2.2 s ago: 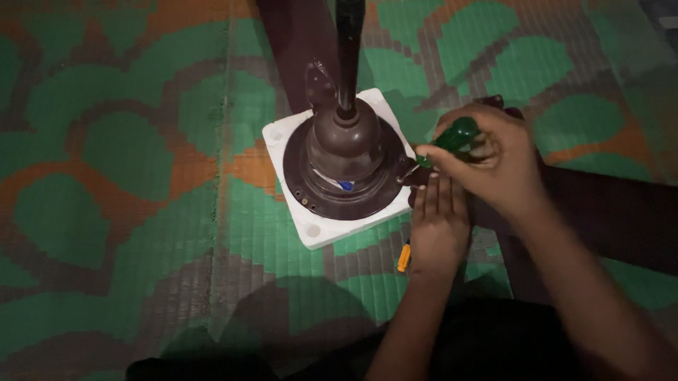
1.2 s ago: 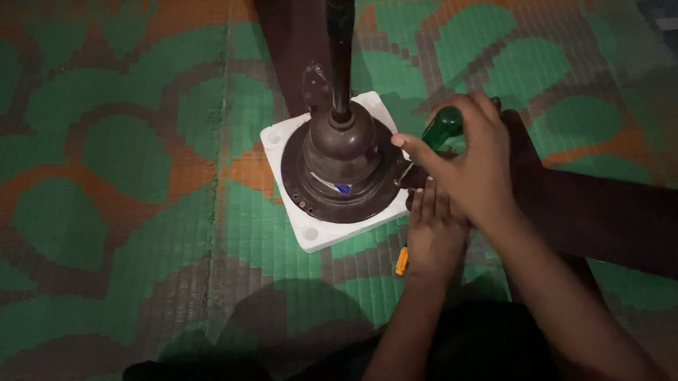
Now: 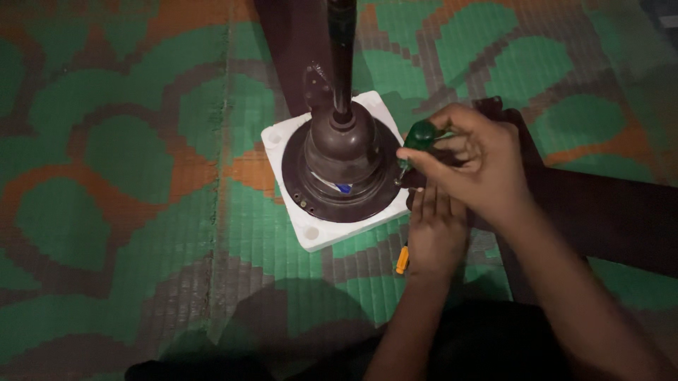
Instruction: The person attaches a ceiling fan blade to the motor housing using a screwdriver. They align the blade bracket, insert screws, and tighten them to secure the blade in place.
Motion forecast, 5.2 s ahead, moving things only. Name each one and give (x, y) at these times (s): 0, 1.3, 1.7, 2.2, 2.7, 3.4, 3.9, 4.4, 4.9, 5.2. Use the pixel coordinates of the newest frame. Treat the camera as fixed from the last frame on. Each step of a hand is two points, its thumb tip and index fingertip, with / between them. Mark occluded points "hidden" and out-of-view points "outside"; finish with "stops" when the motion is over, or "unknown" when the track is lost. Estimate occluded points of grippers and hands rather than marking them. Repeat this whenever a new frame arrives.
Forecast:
green-handled screwdriver: (414, 145) (528, 125) (516, 129) (497, 135) (492, 137) (431, 144) (427, 148) (425, 147) (420, 144) (414, 142)
left hand: (459, 208)/(450, 190) (409, 183)/(391, 181) (400, 184)/(399, 186) (393, 181)/(396, 178) (391, 179)/(393, 176) (391, 192)/(383, 180) (391, 193)/(383, 183) (421, 184)/(402, 159) (399, 174)/(403, 158) (398, 173)/(402, 160)
right hand: (411, 154)/(425, 138) (556, 79)/(560, 96) (531, 82)/(544, 99) (502, 95)/(520, 106) (499, 96)/(518, 107) (428, 134)/(439, 112) (426, 139)/(432, 118) (419, 139)/(436, 125) (399, 145)/(441, 125) (421, 150)/(413, 99)

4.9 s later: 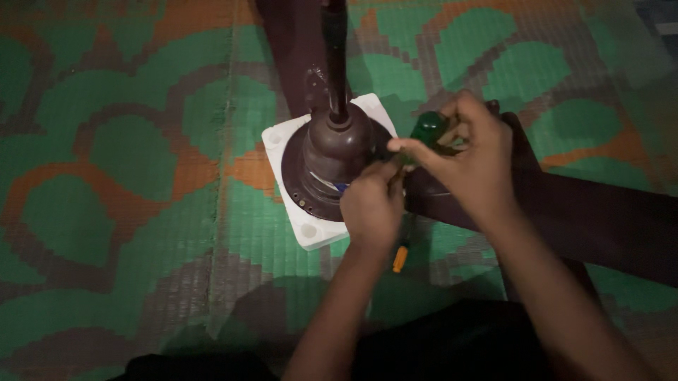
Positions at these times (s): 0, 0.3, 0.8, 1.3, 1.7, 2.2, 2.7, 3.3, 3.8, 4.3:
green-handled screwdriver: (417, 144) (411, 142) (411, 146) (414, 143) (415, 143) (412, 144) (415, 147) (420, 150) (431, 135) (355, 203)
left hand: (398, 173)/(401, 158) (397, 172)/(401, 159) (413, 172)/(401, 151) (408, 160)/(407, 155) (411, 162)/(399, 171) (399, 164)/(405, 156) (397, 163)/(407, 153) (399, 164)/(405, 155) (423, 155)/(424, 123) (362, 219)/(347, 208)
right hand: (397, 144)/(437, 125) (417, 148)/(409, 99) (419, 145)/(406, 115) (413, 142)/(408, 113) (412, 145)/(411, 114) (413, 149)/(415, 115) (407, 150)/(414, 121) (410, 152)/(432, 123) (433, 134)/(455, 111) (483, 118)/(479, 115)

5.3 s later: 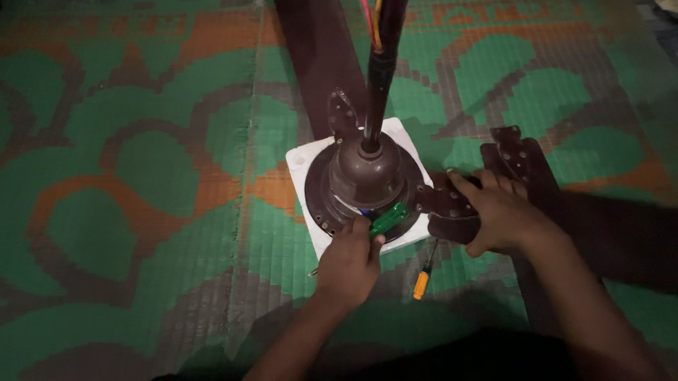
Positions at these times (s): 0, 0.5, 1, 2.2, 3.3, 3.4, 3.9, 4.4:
dark brown fan blade with bracket: (583, 233) (532, 228) stops
right hand: (474, 256)/(453, 172) (465, 246)/(465, 161) (472, 178)/(482, 170) (468, 169)/(468, 171) (456, 172)/(458, 176) (456, 167)/(460, 170) (472, 144)/(467, 163) (468, 173)/(473, 174)

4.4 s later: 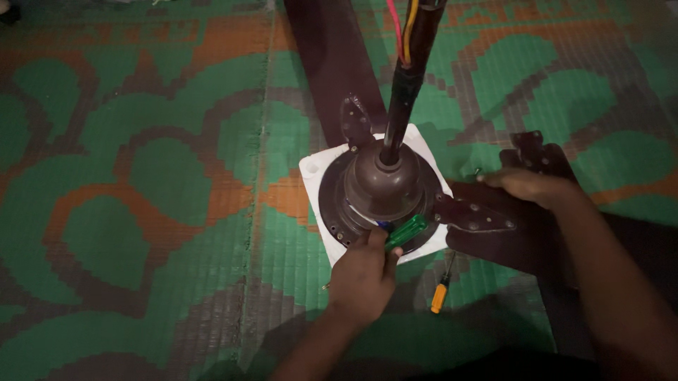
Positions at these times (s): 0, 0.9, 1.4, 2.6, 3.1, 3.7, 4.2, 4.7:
small metal screw: hidden (503, 168) (489, 172) (452, 186) (448, 189) (454, 181) (477, 180) (446, 193)
right hand: (485, 178)/(489, 178) (500, 175)/(506, 166) (487, 181)/(492, 170) (452, 192)/(453, 181) (445, 197)/(451, 185) (455, 188)/(461, 176) (479, 184)/(477, 174) (456, 195)/(449, 182)

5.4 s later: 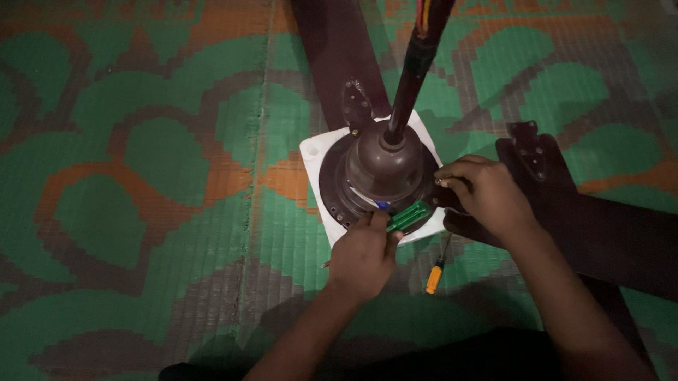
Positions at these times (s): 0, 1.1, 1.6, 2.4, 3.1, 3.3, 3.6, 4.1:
green-handled screwdriver: (395, 223) (394, 223) (399, 222) (535, 145) (486, 145) (481, 147) (476, 144) (474, 146)
left hand: (400, 234)/(385, 223) (397, 236)/(385, 220) (400, 233)/(387, 218) (443, 203)/(437, 168) (423, 190)/(422, 153) (424, 190)/(422, 153) (424, 192)/(422, 156) (477, 173)/(466, 117)
right hand: (443, 182)/(438, 174) (444, 181)/(437, 175) (452, 182)/(444, 166) (559, 133)/(555, 126) (496, 145)/(502, 120) (487, 147)/(487, 128) (480, 148)/(488, 126) (475, 153)/(490, 117)

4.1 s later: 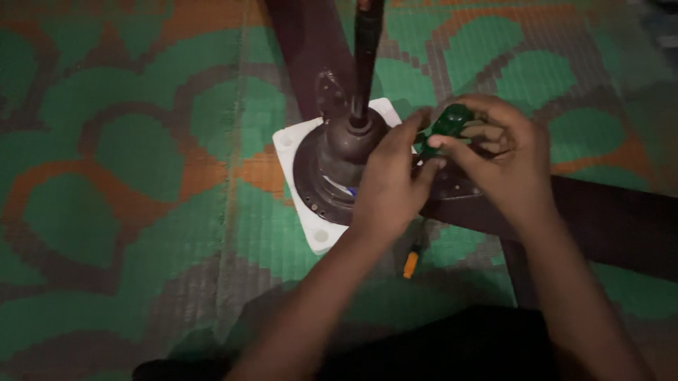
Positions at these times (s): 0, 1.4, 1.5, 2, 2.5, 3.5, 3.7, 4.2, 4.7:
green-handled screwdriver: (438, 132) (440, 128) (440, 130) (449, 123) (441, 123) (447, 123) (451, 122) (448, 127) (441, 129)
left hand: (442, 159)/(428, 104) (437, 146)/(436, 101) (437, 147)/(430, 106) (436, 147)/(433, 97) (429, 141)/(439, 102) (439, 146)/(444, 98) (435, 144)/(451, 111) (436, 144)/(435, 101) (432, 152)/(437, 124)
right hand: (440, 140)/(452, 103) (440, 140)/(453, 92) (439, 139)/(438, 99) (432, 123)/(456, 95) (443, 128)/(454, 90) (445, 128)/(450, 91) (441, 126)/(461, 93) (432, 145)/(443, 97) (421, 137)/(468, 117)

